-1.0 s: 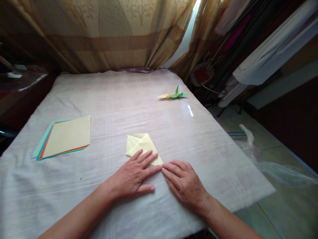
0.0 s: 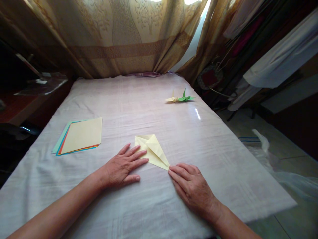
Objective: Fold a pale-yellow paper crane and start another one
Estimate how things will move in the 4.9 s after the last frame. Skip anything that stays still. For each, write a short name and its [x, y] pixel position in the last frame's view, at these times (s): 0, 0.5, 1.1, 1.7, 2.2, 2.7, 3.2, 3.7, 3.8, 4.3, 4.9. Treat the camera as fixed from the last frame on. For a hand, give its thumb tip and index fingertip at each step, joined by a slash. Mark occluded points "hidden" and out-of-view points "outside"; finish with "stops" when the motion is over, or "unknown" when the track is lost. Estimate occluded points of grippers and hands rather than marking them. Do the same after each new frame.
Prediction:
pale-yellow creased origami paper: [151, 150] [151, 150] [155, 151] [155, 148] [150, 151] [154, 158] [151, 155] stops
left hand: [139, 180]/[148, 161] [129, 173]/[136, 156] [143, 162]/[141, 149] [147, 156]/[143, 141] [138, 164]/[142, 165] [144, 179]/[147, 177] [154, 175]/[157, 170] [152, 172]/[153, 167] [144, 171]/[146, 167] [133, 169]/[133, 166] [130, 165]/[129, 166]
right hand: [175, 179]/[168, 172] [175, 179]/[168, 172] [175, 172]/[168, 163] [167, 169]/[162, 160] [161, 171]/[157, 160] [162, 150]/[161, 142] [168, 141]/[162, 138] [167, 176]/[164, 177] [168, 176]/[164, 177] [162, 175]/[160, 176] [164, 162]/[164, 166]

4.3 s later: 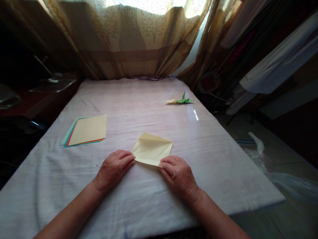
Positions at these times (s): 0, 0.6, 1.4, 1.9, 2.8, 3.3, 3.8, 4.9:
left hand: [134, 161]/[135, 159] [132, 158]/[131, 159] [147, 169]/[151, 166] [141, 166]/[144, 165] [141, 163]/[142, 165] [140, 160]/[138, 163] [140, 158]/[138, 161] [140, 158]/[136, 163]
right hand: [161, 167]/[159, 169] [163, 156]/[163, 160] [161, 168]/[158, 170] [171, 156]/[169, 158] [169, 165]/[164, 164] [164, 149]/[166, 153] [163, 147]/[165, 151] [163, 146]/[165, 151]

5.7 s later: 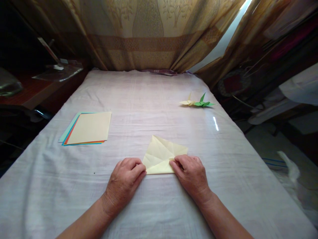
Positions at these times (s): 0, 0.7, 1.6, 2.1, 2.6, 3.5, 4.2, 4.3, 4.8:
pale-yellow creased origami paper: [163, 155] [163, 156] [167, 149] [167, 147] stops
left hand: [144, 171]/[143, 172] [157, 197]/[163, 180] [165, 190]/[166, 167] [169, 196]/[170, 171] [171, 199]/[169, 170] [172, 199]/[170, 169] [172, 198]/[169, 168] [172, 197]/[169, 167] [170, 193]/[167, 169]
right hand: [173, 160]/[175, 166] [173, 159]/[176, 166] [177, 152]/[179, 159] [178, 152]/[180, 156] [178, 152]/[180, 156] [180, 150]/[180, 153] [180, 149]/[180, 148] [179, 151]/[180, 149] [179, 158]/[180, 156]

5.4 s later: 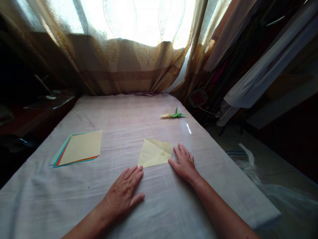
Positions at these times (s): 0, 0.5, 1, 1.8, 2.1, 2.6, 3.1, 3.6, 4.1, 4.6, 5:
pale-yellow creased origami paper: [155, 152] [143, 147] [136, 137] [140, 148] [141, 148] [141, 144] [140, 143] [140, 145] stops
left hand: [142, 195]/[144, 174] [132, 173]/[133, 164] [125, 147]/[129, 139] [138, 160]/[141, 155] [133, 160]/[140, 157] [136, 150]/[137, 152] [147, 160]/[153, 155] [151, 170]/[153, 155] [150, 170]/[153, 153] [151, 170]/[153, 153] [151, 168]/[151, 151]
right hand: [171, 160]/[173, 150] [161, 143]/[159, 144] [142, 127]/[139, 125] [155, 155]/[150, 152] [157, 155]/[153, 153] [159, 152]/[157, 151] [158, 151]/[157, 153] [160, 151]/[160, 154] stops

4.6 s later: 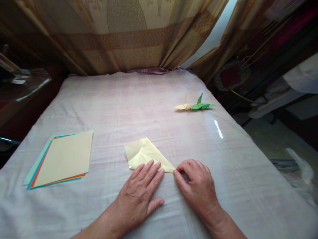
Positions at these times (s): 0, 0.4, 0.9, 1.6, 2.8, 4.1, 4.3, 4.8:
left hand: [161, 197]/[165, 172] [161, 195]/[162, 168] [163, 198]/[158, 167] [157, 188]/[151, 161] [134, 167]/[143, 162] [151, 184]/[162, 173] [157, 193]/[164, 171] [160, 196]/[162, 171]
right hand: [177, 169]/[178, 174] [177, 169]/[178, 174] [177, 169]/[178, 174] [176, 169]/[178, 174] [176, 169]/[178, 173] [174, 172]/[163, 164] stops

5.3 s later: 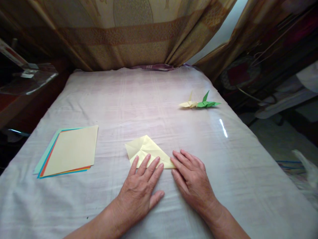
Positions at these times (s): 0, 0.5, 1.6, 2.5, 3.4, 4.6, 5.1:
left hand: [164, 191]/[164, 167] [162, 189]/[165, 167] [162, 190]/[168, 169] [162, 190]/[168, 170] [160, 190]/[168, 169] [155, 179]/[148, 155] [151, 165]/[147, 147]
right hand: [176, 169]/[170, 159] [183, 173]/[171, 166] [179, 172]/[169, 166] [178, 165]/[178, 159] [173, 170]/[168, 155] [167, 183]/[166, 162] [167, 183]/[166, 161]

